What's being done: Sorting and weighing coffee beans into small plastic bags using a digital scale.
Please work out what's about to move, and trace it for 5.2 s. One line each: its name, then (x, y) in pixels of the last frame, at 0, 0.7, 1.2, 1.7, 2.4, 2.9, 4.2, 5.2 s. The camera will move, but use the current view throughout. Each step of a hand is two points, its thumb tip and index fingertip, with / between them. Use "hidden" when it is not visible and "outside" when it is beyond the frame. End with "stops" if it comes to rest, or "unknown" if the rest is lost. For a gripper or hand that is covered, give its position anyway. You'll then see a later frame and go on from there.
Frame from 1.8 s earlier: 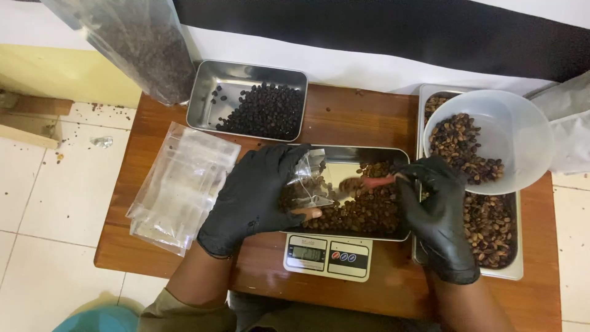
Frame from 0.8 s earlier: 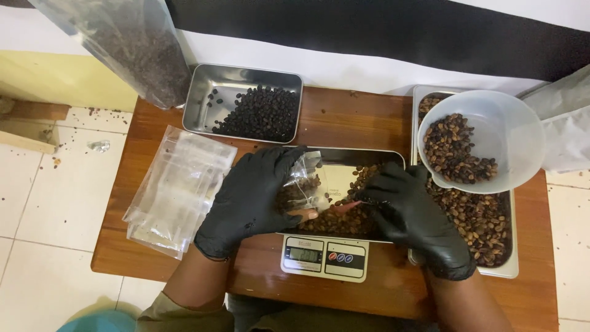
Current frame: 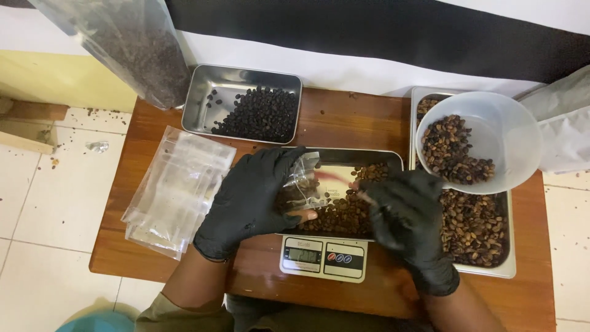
small red plastic spoon: (334, 179) (348, 211) (367, 169) (384, 165) (356, 206) (330, 191) (357, 171) (364, 292)
clear zip bag with coffee beans: (300, 185) (302, 186) (303, 186) (302, 186) (302, 185) (302, 186) (245, 155) (314, 298)
left hand: (318, 218)/(309, 151) (316, 218)/(307, 150) (317, 220)/(309, 151) (316, 221)/(306, 149) (315, 220)/(307, 149) (317, 220)/(308, 150) (242, 119)/(265, 121) (282, 306)/(282, 288)
right hand: (379, 197)/(363, 187) (367, 213)/(363, 208) (400, 178)/(392, 172) (411, 182)/(403, 159) (372, 202)/(360, 202) (366, 208)/(354, 197) (388, 188)/(385, 169) (353, 300)/(352, 256)

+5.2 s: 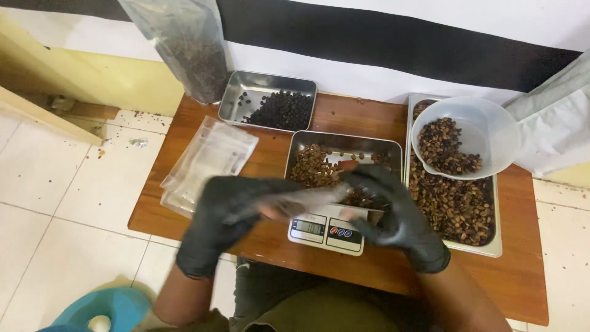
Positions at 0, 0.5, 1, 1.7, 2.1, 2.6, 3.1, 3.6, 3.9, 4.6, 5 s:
clear zip bag with coffee beans: (306, 200) (339, 233) (341, 216) (342, 218) (345, 220) (345, 213) (339, 210) (341, 216) (340, 221) (343, 226) (341, 228)
left hand: (281, 207)/(281, 191) (314, 236)/(309, 241) (308, 229)/(313, 215) (311, 222)/(310, 212) (305, 224)/(306, 207) (315, 225)/(311, 202) (309, 219)/(302, 200) (335, 231)/(329, 212) (334, 229)/(326, 209) (332, 231)/(326, 208) (334, 216)/(330, 207)
right hand: (340, 213)/(338, 175) (353, 237)/(367, 251) (358, 229)/(357, 224) (365, 229)/(368, 224) (381, 221)/(380, 218) (367, 231)/(372, 228) (363, 227)/(366, 225) (338, 227)/(346, 211) (338, 220)/(345, 215) (336, 224)/(344, 217) (353, 209)/(359, 205)

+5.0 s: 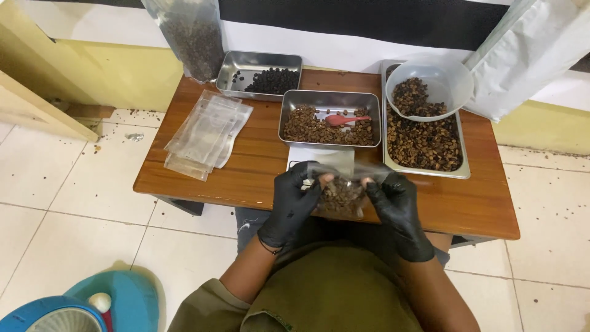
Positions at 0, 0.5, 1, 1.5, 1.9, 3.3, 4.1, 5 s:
clear zip bag with coffee beans: (343, 191) (349, 181) (355, 168) (386, 158) (402, 159) (422, 162) (444, 158) (413, 147)
left hand: (337, 176)/(333, 169) (338, 164)/(336, 156) (327, 162)/(325, 166) (350, 208)/(358, 177) (355, 200)/(348, 162) (369, 218)/(374, 205) (371, 201)/(366, 198) (353, 194)/(348, 196)
right hand: (354, 175)/(360, 172) (363, 173)/(365, 171) (382, 153)/(375, 172) (401, 142)/(392, 166) (410, 153)/(400, 138) (474, 168)/(422, 126) (484, 190)/(453, 107) (419, 144)/(424, 114)

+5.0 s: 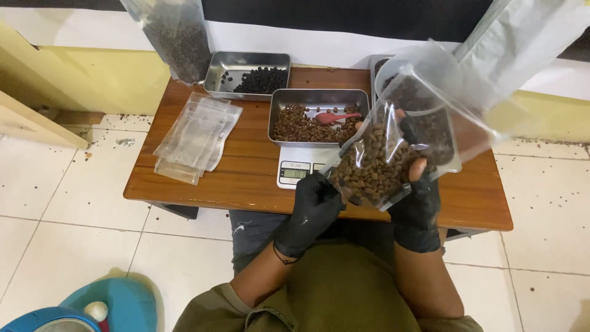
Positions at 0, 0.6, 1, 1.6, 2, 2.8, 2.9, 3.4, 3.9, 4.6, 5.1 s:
clear zip bag with coffee beans: (401, 143) (407, 166) (395, 174) (387, 168) (383, 188) (343, 230) (343, 229) (349, 215) (351, 199) (337, 176) (332, 187)
left hand: (344, 192)/(339, 195) (357, 172)/(361, 178) (337, 165)/(339, 173) (337, 165)/(336, 172) (336, 173)/(338, 179) (322, 203)/(324, 212) (317, 199)/(320, 210) (327, 197)/(329, 204) (325, 188)/(329, 193) (338, 185)/(351, 168) (329, 190)/(334, 167)
right hand: (405, 140)/(410, 109) (360, 172)/(403, 110) (345, 202)/(400, 118) (394, 176)/(398, 167) (376, 183)/(377, 175) (353, 188)/(347, 179) (353, 194)/(346, 183) (353, 206)/(340, 195) (355, 198)/(342, 191) (345, 192)/(336, 192) (347, 198)/(350, 178)

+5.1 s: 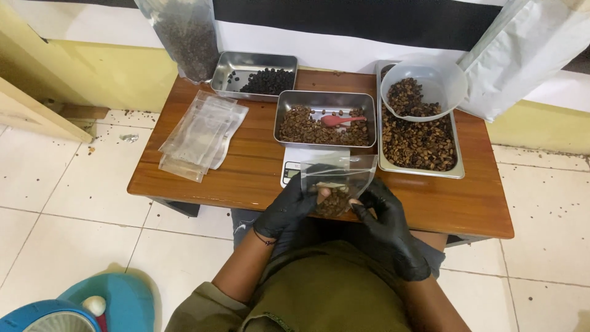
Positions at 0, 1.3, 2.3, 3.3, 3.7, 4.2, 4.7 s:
clear zip bag with coffee beans: (336, 187) (329, 192) (334, 194) (327, 204) (317, 192) (352, 136) (372, 32)
left hand: (334, 190)/(340, 168) (309, 177)/(302, 172) (325, 181)/(322, 180) (311, 178)/(316, 172) (344, 245)/(319, 158) (310, 174)/(300, 122) (264, 154)/(270, 150)
right hand: (351, 199)/(355, 179) (347, 184)/(357, 171) (336, 184)/(344, 174) (348, 199)/(346, 187) (334, 231)/(325, 185) (386, 93)/(373, 92) outside

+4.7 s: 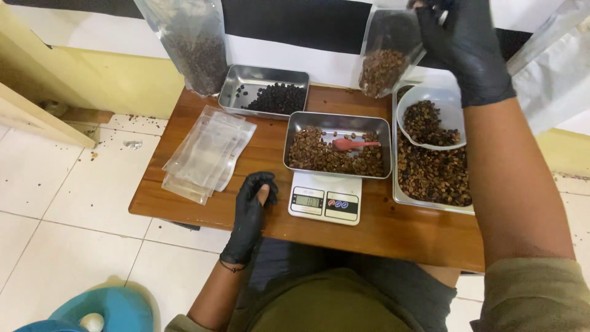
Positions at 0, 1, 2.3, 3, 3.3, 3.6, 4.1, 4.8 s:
clear zip bag with coffee beans: (387, 55) (371, 69) (373, 82) stops
empty clear zip bag: hidden hidden (209, 145) (217, 150) (312, 233) (310, 233) (280, 226) (279, 218)
left hand: (266, 184)/(272, 179) (264, 189)/(267, 182) (222, 159)/(202, 141) (220, 195)/(178, 146) (286, 259)/(273, 203) (293, 252)/(296, 209) (333, 263)/(315, 235) (319, 262)/(305, 250)
right hand: (421, 7)/(414, 7) (390, 44)/(395, 24) (415, 169)/(427, 144) (445, 248)/(440, 235) (352, 253)/(348, 230) (343, 243)/(339, 235) (324, 247)/(331, 258) (309, 262)/(315, 236)

